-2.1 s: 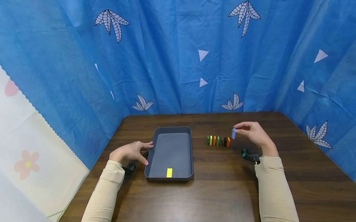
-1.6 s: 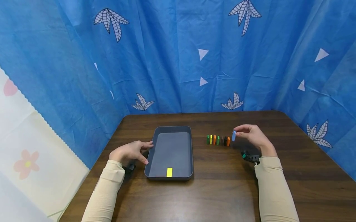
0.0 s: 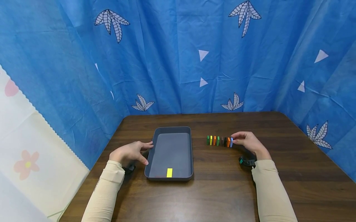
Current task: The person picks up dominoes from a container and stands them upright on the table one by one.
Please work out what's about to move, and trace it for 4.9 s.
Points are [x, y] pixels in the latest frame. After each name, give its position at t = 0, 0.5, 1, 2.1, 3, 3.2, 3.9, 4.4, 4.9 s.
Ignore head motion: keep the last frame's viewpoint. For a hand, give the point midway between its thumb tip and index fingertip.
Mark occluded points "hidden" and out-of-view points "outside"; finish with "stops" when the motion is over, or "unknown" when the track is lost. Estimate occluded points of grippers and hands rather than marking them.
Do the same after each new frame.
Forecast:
right hand: [233, 140] [236, 136] [220, 126] [169, 166] [169, 173] [170, 173] [172, 174] stops

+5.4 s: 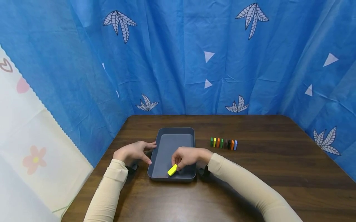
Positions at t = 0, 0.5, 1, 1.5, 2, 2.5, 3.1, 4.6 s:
yellow domino: [172, 170] [175, 160] [180, 153] [186, 148] [192, 146] [202, 142] [213, 136] [241, 132]
right hand: [175, 172] [178, 161] [182, 155] [188, 148] [194, 145] [202, 138] [215, 132] [244, 130]

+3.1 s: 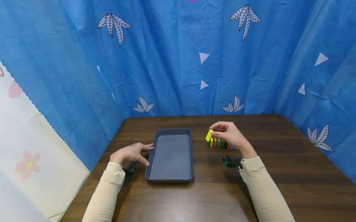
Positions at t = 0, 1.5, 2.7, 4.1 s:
yellow domino: [209, 136] [237, 132] [237, 141] [235, 144]
right hand: [211, 132] [240, 130] [238, 140] [235, 143]

